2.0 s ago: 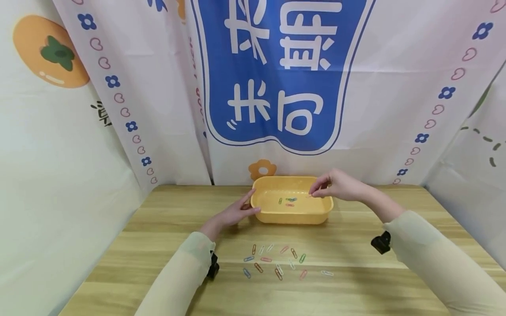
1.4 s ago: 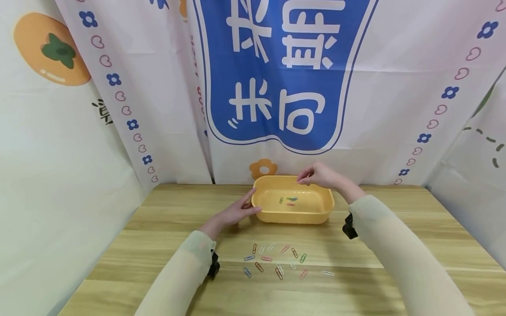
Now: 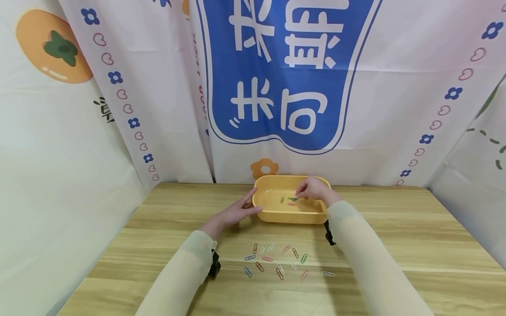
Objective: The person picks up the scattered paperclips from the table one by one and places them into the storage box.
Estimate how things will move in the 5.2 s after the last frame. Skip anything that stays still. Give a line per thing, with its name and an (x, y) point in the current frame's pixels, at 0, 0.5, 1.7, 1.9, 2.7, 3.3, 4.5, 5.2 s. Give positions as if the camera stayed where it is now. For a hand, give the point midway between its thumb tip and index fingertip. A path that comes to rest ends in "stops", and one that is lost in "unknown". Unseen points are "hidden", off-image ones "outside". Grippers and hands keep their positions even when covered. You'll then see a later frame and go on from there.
white paperclip: (329, 274) (329, 274) (329, 274) (329, 274) (329, 273) (329, 274) (328, 272) (326, 255)
right hand: (291, 196) (292, 193) (317, 236) (321, 247) (323, 272) (323, 272) (321, 272) (321, 256)

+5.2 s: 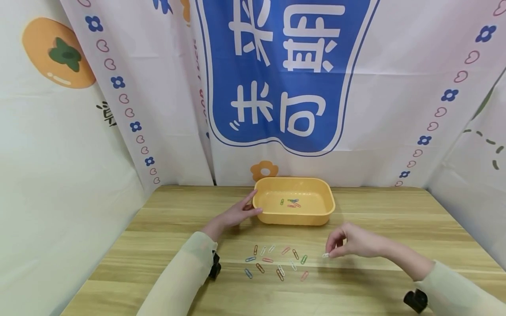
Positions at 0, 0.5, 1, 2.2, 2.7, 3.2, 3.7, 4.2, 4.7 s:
white paperclip: (326, 255) (323, 236) (316, 207) (298, 191) (298, 198) hidden hidden hidden hidden
right hand: (321, 256) (318, 235) (310, 208) (293, 190) (296, 196) (297, 193) (300, 195) (304, 215) (304, 249)

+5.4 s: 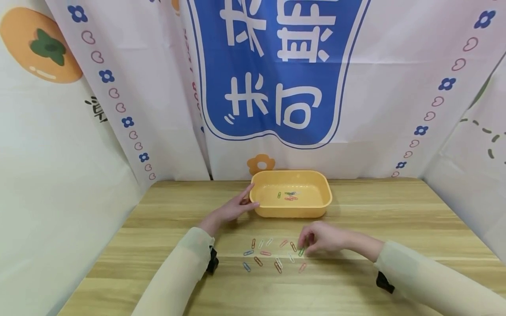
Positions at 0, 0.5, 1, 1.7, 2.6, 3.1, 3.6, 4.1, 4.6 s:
green paperclip: (301, 252) (302, 253) (302, 246) (305, 224) (297, 182) (295, 183) (292, 188) hidden hidden
right hand: (296, 251) (297, 251) (296, 245) (299, 225) (291, 183) (289, 182) (287, 187) (290, 186) (294, 195)

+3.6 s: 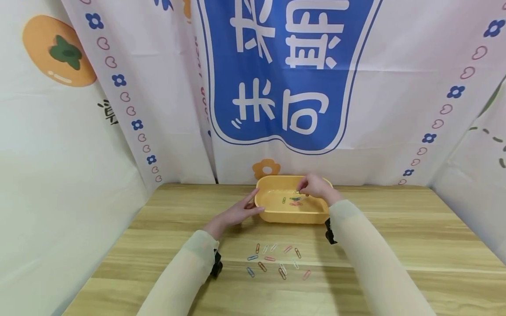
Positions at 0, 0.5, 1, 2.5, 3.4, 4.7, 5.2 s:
pink paperclip: (307, 275) (307, 275) (307, 275) (307, 275) (306, 275) (311, 241) (310, 225)
right hand: (293, 192) (296, 191) (300, 199) (301, 273) (302, 273) (304, 240) (305, 224)

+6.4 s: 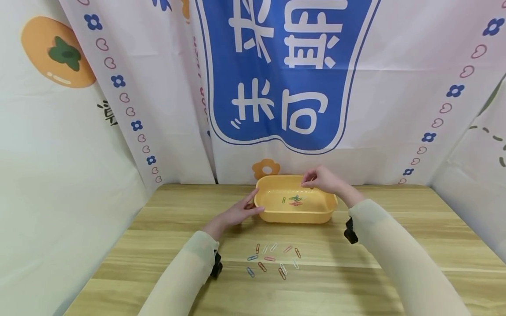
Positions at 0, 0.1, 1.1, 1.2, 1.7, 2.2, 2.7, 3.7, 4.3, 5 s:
pink paperclip: (301, 186) (300, 188) (298, 199) hidden hidden hidden hidden hidden hidden hidden
right hand: (295, 186) (294, 187) (292, 191) (292, 192) (296, 199) (301, 219) (295, 241) (291, 250) stops

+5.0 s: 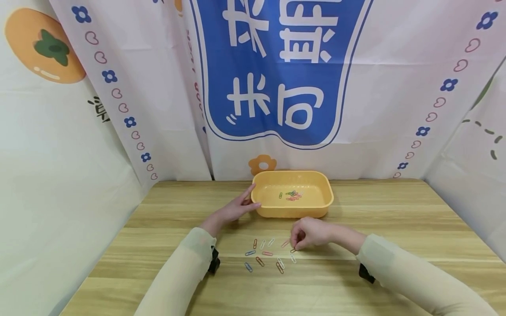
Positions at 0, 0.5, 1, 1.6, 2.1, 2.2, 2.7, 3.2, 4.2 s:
brown paperclip: (294, 249) (293, 250) (293, 250) (296, 246) (301, 234) (301, 234) (306, 223) (307, 199) (299, 185)
right hand: (288, 248) (289, 248) (289, 248) (290, 245) (294, 234) (295, 233) (301, 222) (302, 200) (291, 184)

